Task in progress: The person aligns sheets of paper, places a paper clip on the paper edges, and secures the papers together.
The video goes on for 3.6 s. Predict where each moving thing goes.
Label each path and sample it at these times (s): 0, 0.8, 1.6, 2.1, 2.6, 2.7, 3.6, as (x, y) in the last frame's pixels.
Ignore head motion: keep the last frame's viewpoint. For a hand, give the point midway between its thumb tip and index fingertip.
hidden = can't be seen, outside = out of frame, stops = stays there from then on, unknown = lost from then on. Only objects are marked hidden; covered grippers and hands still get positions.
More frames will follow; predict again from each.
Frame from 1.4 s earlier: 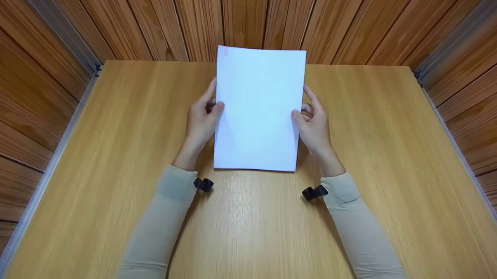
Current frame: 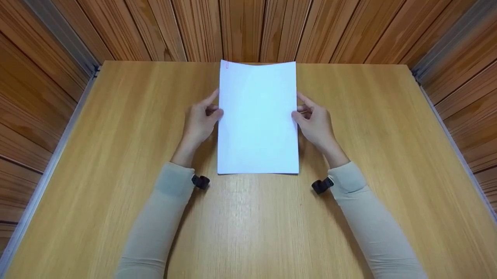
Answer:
left hand: (225, 100) (228, 104) (228, 110) stops
right hand: (298, 103) (295, 107) (292, 111) (291, 112) (288, 115) (288, 117) (289, 119)

